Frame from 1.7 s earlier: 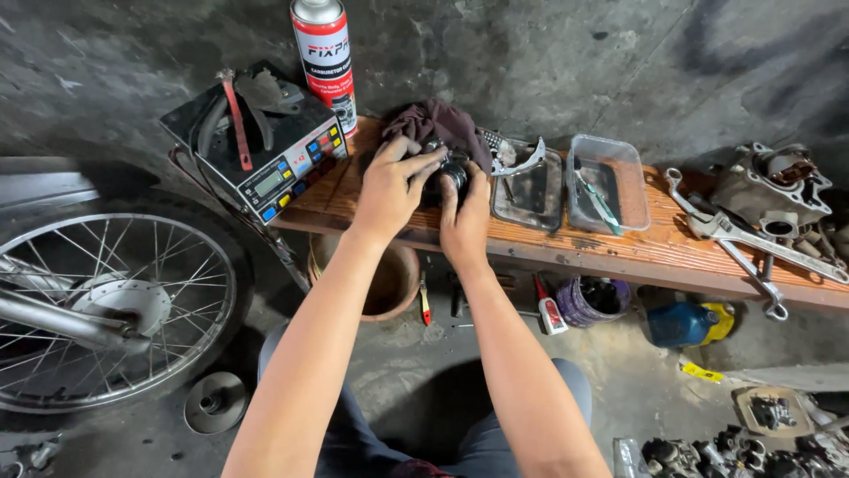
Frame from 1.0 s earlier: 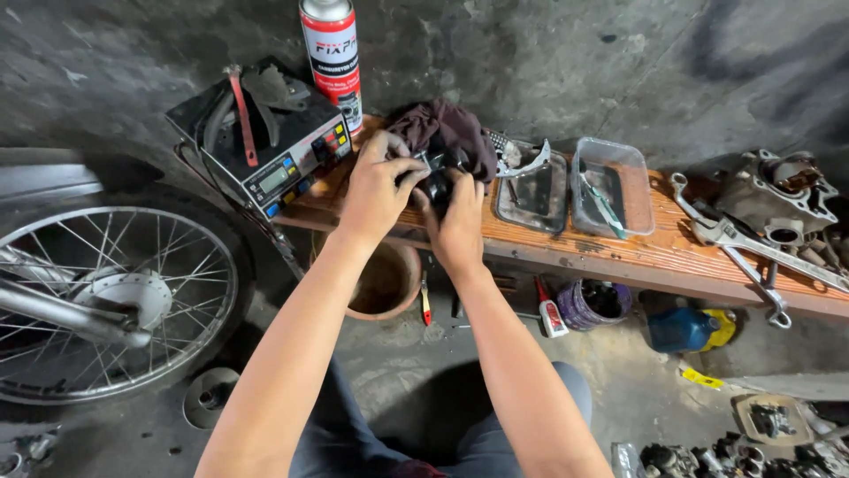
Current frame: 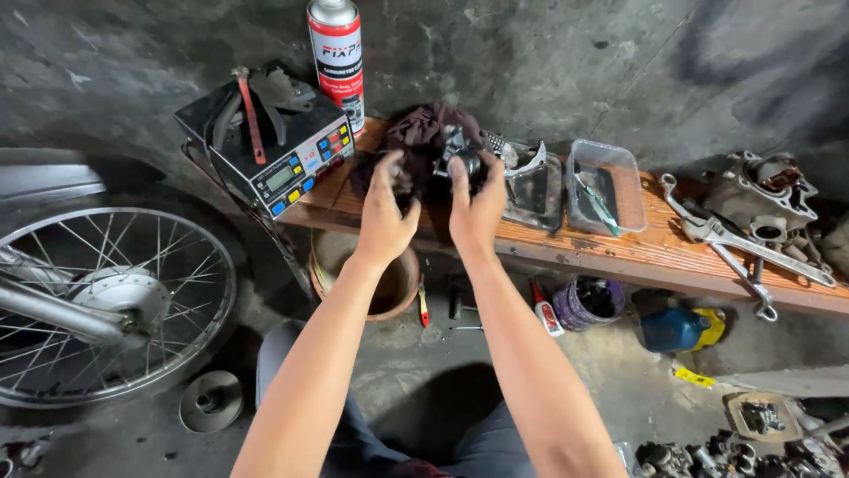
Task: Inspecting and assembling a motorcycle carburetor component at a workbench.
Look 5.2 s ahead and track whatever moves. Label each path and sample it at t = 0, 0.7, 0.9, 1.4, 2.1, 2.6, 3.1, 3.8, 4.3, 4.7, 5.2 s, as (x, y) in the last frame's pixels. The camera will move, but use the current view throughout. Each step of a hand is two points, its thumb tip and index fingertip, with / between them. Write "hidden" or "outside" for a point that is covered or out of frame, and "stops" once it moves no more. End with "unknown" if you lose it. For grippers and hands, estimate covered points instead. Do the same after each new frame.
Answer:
black carburetor body: (458, 157) (384, 110) (386, 114) (395, 126) stops
curved silver metal bracket: (527, 163) (527, 163) (527, 163) (517, 155) (535, 154) (538, 140) (418, 180) (380, 184) (361, 184) (403, 168) (391, 174)
dark maroon rag: (422, 143) (418, 158) (420, 157) (427, 151) (439, 159) stops
left hand: (414, 195)/(398, 147) (412, 193)/(408, 183) (415, 191)/(404, 183) (406, 189)/(407, 173) (417, 197)/(417, 181) (427, 200)/(430, 187) (419, 184)/(422, 184) (394, 178)/(407, 189) (365, 172)/(377, 162) (412, 164)/(428, 174) (399, 167)/(414, 186)
right hand: (456, 159)/(477, 153) (391, 140)/(418, 124) (401, 146)/(415, 124) (493, 163)/(498, 152) (558, 130)/(562, 134) (552, 132)/(561, 129) (421, 216)/(406, 207) (469, 178)/(464, 164) (439, 176)/(432, 171) (458, 184)/(452, 183) (478, 176)/(474, 173)

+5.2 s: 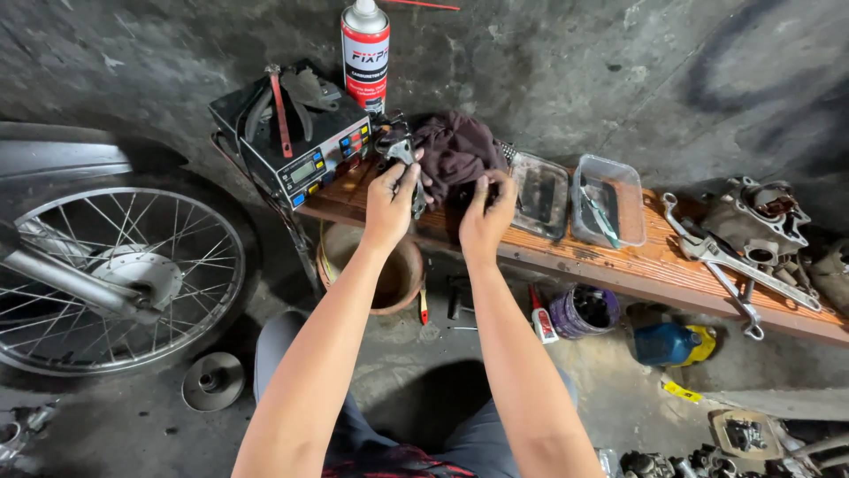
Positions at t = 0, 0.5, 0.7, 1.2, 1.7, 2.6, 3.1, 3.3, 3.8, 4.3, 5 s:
curved silver metal bracket: (409, 170) (414, 166) (416, 169) (444, 177) (443, 181) (437, 190) (446, 171) (446, 171) (438, 169) (420, 153) (413, 163)
left hand: (417, 163)/(429, 182) (427, 161)/(434, 179) (425, 172)/(437, 185) (444, 184)/(449, 195) (440, 193)/(441, 203) (443, 190)/(443, 199) (432, 177)/(444, 197) (433, 179)/(441, 204) (428, 174)/(436, 200) (433, 147)/(437, 151) (431, 162)/(435, 166)
right hand: (489, 178)/(485, 174) (481, 190)/(481, 199) (469, 184)/(482, 179) (504, 181)/(498, 179) (453, 160)/(455, 155) (446, 160)/(448, 155) (459, 191)/(457, 188) (459, 179)/(459, 174) (458, 186)/(458, 183) (477, 184)/(474, 183) (445, 162)/(444, 160)

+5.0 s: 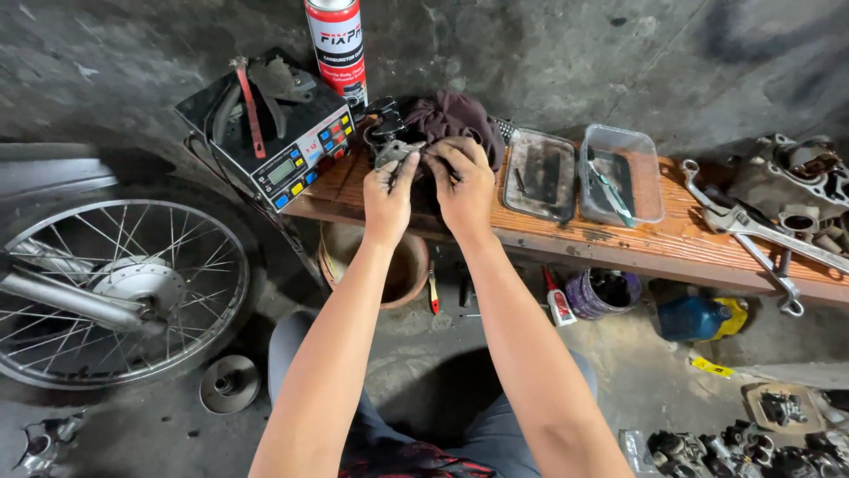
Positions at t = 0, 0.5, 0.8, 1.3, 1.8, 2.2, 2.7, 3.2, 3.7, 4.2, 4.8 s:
curved silver metal bracket: (397, 154) (395, 150) (395, 153) (395, 154) (396, 154) (388, 153) (390, 158) (389, 158) (385, 160) (397, 149) (421, 175)
left hand: (416, 152)/(422, 155) (412, 146)/(423, 152) (407, 145)/(417, 148) (406, 144)/(416, 144) (412, 147)/(417, 149) (404, 144)/(409, 146) (408, 152)/(408, 152) (402, 152)/(405, 153) (395, 151)/(400, 143) (410, 144)/(415, 132) (413, 164)/(437, 185)
right hand: (432, 150)/(430, 148) (440, 158)/(437, 156) (438, 166)/(431, 165) (438, 176)/(435, 174) (434, 180)/(433, 173) (449, 166)/(445, 168) (439, 173)/(440, 168) (431, 181)/(430, 173) (449, 162)/(447, 155) (450, 166)/(450, 160) (474, 157)/(472, 152)

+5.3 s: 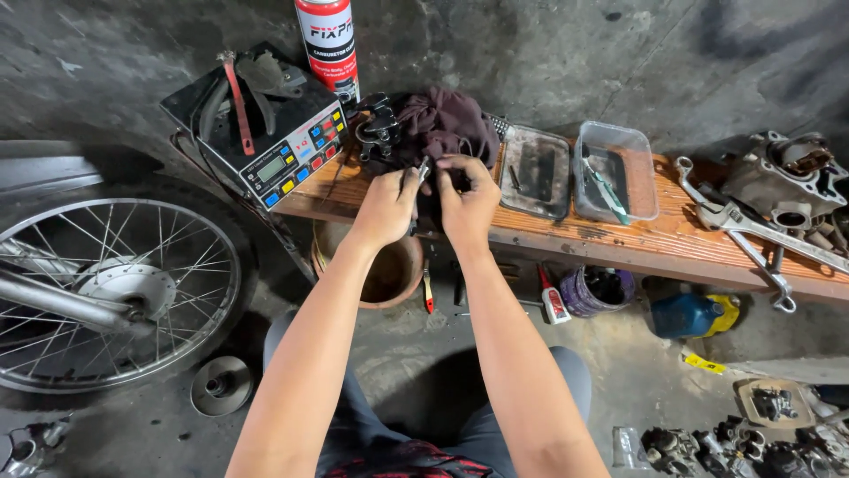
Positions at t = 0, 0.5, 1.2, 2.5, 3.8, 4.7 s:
curved silver metal bracket: (421, 177) (409, 181) (406, 177) (406, 168) (389, 145) (401, 191)
left hand: (417, 169)/(419, 207) (396, 170)/(420, 196) (390, 165)/(419, 182) (408, 160)/(403, 182) (385, 146)/(373, 125) (388, 181)/(382, 168)
right hand: (441, 170)/(439, 166) (483, 162)/(471, 151) (467, 160)/(463, 153) (432, 171)/(429, 164) (440, 162)/(444, 154) (433, 164)/(435, 155)

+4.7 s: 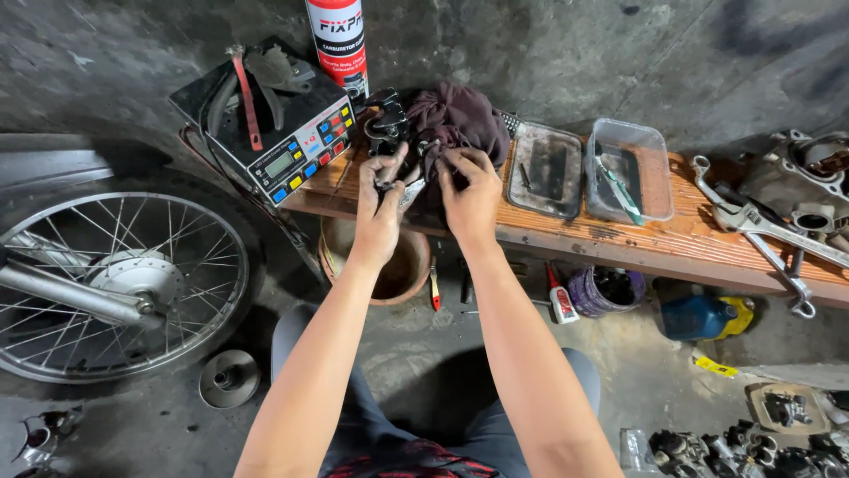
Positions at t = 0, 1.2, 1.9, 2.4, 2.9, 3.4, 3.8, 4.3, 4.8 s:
curved silver metal bracket: (410, 190) (414, 176) (444, 182) (425, 143) (426, 150) (438, 150) (437, 156) (434, 150) (437, 158)
left hand: (397, 179)/(390, 166) (383, 177)/(380, 174) (438, 219)/(447, 189) (424, 178)/(424, 155) (423, 206)/(425, 155) (436, 197)/(434, 163) (434, 200)/(437, 165) (431, 200)/(436, 171) (434, 206)/(443, 171)
right hand: (442, 162)/(444, 154) (461, 159)/(459, 155) (463, 155)/(472, 146) (478, 151)/(485, 146) (442, 184)/(441, 174) (478, 159)/(477, 155) (458, 167)/(461, 162) (450, 173)/(451, 169) (461, 150)/(464, 142)

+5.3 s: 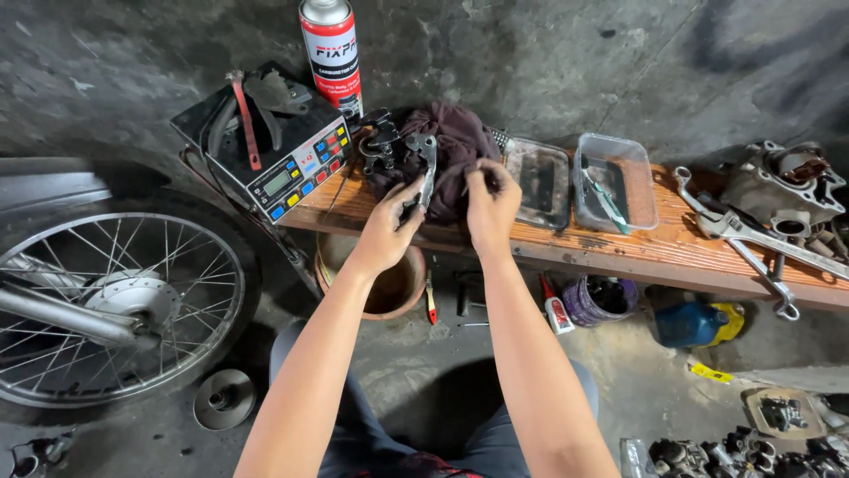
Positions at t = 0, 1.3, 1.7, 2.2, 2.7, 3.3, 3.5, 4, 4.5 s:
curved silver metal bracket: (427, 169) (441, 190) (435, 199) (418, 138) (419, 150) (412, 147) (404, 148) (415, 148) (446, 172)
left hand: (420, 205)/(427, 172) (439, 196)/(437, 179) (446, 174)/(458, 155) (396, 132)/(376, 128) (400, 144)/(383, 144) (391, 133)/(369, 132) (383, 130)/(360, 120) (393, 136)/(375, 132) (443, 151)/(429, 136)
right hand: (473, 174)/(470, 166) (474, 170)/(464, 155) (468, 169)/(462, 155) (460, 172)/(456, 157) (439, 189)/(448, 161) (454, 189)/(454, 161) (466, 176)/(463, 159) (452, 182)/(451, 171) (474, 171)/(458, 161)

